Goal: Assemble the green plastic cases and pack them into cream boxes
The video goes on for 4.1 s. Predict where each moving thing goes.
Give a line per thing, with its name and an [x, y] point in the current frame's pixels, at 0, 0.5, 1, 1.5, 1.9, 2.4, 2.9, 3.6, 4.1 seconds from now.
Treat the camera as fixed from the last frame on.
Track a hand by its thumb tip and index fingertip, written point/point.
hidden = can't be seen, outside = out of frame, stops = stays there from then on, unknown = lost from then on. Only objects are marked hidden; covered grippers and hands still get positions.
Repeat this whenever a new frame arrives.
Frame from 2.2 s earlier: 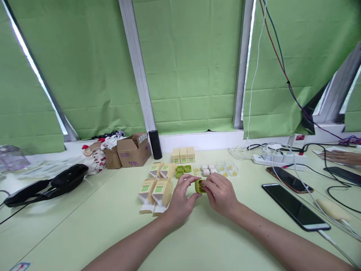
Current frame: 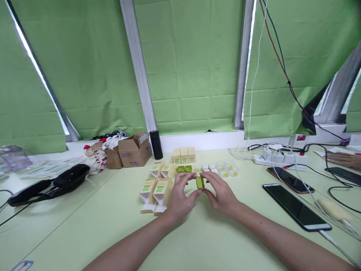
small yellow ring pin: hidden [197, 186] [196, 186] [196, 186] [196, 186] [196, 186] [196, 186] [203, 182] [200, 183]
left hand: [199, 189]/[197, 175] [196, 185]/[197, 187] [195, 186]/[196, 188] [195, 185]/[196, 188] [194, 186]/[196, 188] [194, 185]/[195, 187] [194, 183]/[194, 187] [194, 187]/[194, 177] [197, 189]/[198, 177]
right hand: [206, 188]/[199, 174] [207, 189]/[200, 178] [206, 189]/[200, 179] [205, 189]/[200, 179] [205, 189]/[200, 179] [206, 188]/[200, 178] [206, 188]/[201, 178] [208, 189]/[199, 176] [205, 189]/[199, 184]

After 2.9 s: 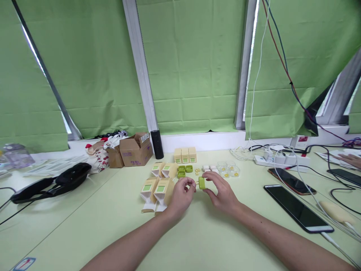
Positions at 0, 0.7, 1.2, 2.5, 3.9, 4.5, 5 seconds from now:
green plastic lid: [202, 183] [204, 181] [201, 183] [200, 182] [201, 187] [195, 181] [194, 180]
small yellow ring pin: [197, 185] [204, 182] [201, 183] hidden [199, 187] hidden hidden
left hand: [195, 182]/[195, 186] [195, 187]/[196, 177] [198, 189]/[199, 177] [199, 189]/[199, 176] [198, 192]/[204, 181] [196, 189]/[194, 176] [198, 188]/[191, 175]
right hand: [207, 188]/[202, 177] [209, 188]/[200, 176] [206, 189]/[200, 184] [207, 188]/[198, 185] [204, 179]/[206, 187] [216, 175]/[213, 174] [209, 174]/[207, 172]

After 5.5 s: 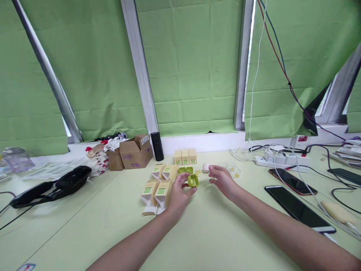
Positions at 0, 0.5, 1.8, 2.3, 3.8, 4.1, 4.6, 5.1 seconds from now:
white plastic insert: [207, 174] [207, 176] [203, 181] [203, 184] [203, 184] [200, 179] [202, 185] [199, 186]
left hand: [197, 188]/[191, 176] [198, 188]/[190, 176] [196, 190]/[193, 177] [197, 191]/[196, 178] [200, 189]/[197, 180] [199, 183]/[196, 172] [200, 184]/[204, 184] [200, 185]/[200, 174]
right hand: [208, 166]/[206, 169] [209, 177]/[208, 174] [203, 183]/[203, 178] [202, 184]/[200, 182] [201, 183]/[201, 185] [203, 184]/[203, 177] [203, 189]/[198, 180] [202, 189]/[198, 182]

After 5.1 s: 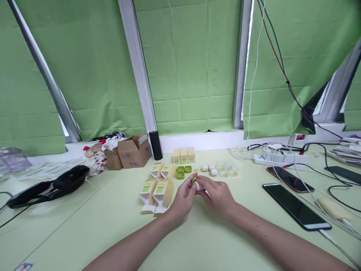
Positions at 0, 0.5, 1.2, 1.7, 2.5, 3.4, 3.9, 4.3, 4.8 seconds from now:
white plastic insert: [197, 185] [196, 185] [194, 184] [195, 184] [195, 183] [197, 184] [201, 175] [202, 178] [199, 178]
left hand: [198, 184]/[198, 173] [197, 182]/[196, 175] [200, 183]/[199, 174] [201, 183]/[200, 176] [201, 183]/[200, 176] [200, 184]/[196, 172] [194, 182]/[192, 172] [191, 189]/[200, 178] [194, 189]/[201, 178]
right hand: [200, 187]/[195, 181] [201, 187]/[193, 179] [200, 190]/[193, 180] [200, 188]/[193, 180] [201, 188]/[193, 180] [203, 190]/[196, 179] [202, 180]/[200, 174] [202, 178]/[199, 178] [202, 176]/[199, 185]

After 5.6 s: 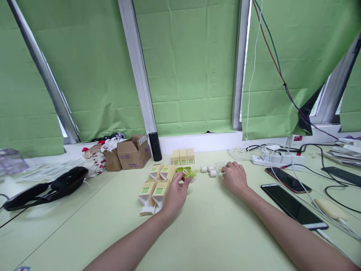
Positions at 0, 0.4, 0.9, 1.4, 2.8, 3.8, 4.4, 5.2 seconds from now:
green plastic lid: [188, 174] [187, 173] [187, 174] [187, 173] [189, 175] [194, 180] [196, 182] [198, 179]
clear plastic case base: [222, 173] [217, 176] [201, 189] [201, 191] [199, 186] [198, 186] [198, 187] [198, 183]
left hand: [190, 175]/[190, 176] [188, 173]/[190, 177] [189, 173]/[189, 178] [187, 172]/[188, 178] [189, 175]/[192, 183] [195, 178]/[194, 186] [197, 181]/[196, 181] [199, 186]/[194, 176]
right hand: [227, 174]/[223, 174] [222, 174]/[219, 176] [208, 196]/[203, 194] [204, 198]/[203, 187] [200, 190]/[200, 179] [199, 191]/[201, 180] [198, 193]/[199, 179] [199, 187]/[200, 175]

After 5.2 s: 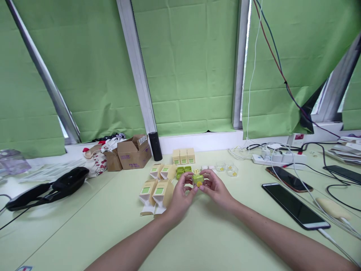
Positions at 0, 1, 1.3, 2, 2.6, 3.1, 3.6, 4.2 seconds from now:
green plastic lid: [198, 178] [202, 176] [201, 176] [197, 182] [197, 188] stops
clear plastic case base: [198, 183] [204, 179] [203, 179] [200, 180] [198, 194] stops
left hand: [199, 186]/[195, 176] [197, 185]/[196, 178] [197, 184]/[195, 178] [202, 187]/[195, 174] [197, 195]/[199, 186] [198, 197]/[199, 188] [198, 198]/[198, 187] [169, 187]/[164, 179]
right hand: [199, 187]/[200, 175] [207, 178]/[204, 174] [207, 177]/[204, 172] [201, 190]/[202, 170] [211, 184]/[207, 171] [209, 186]/[206, 174] stops

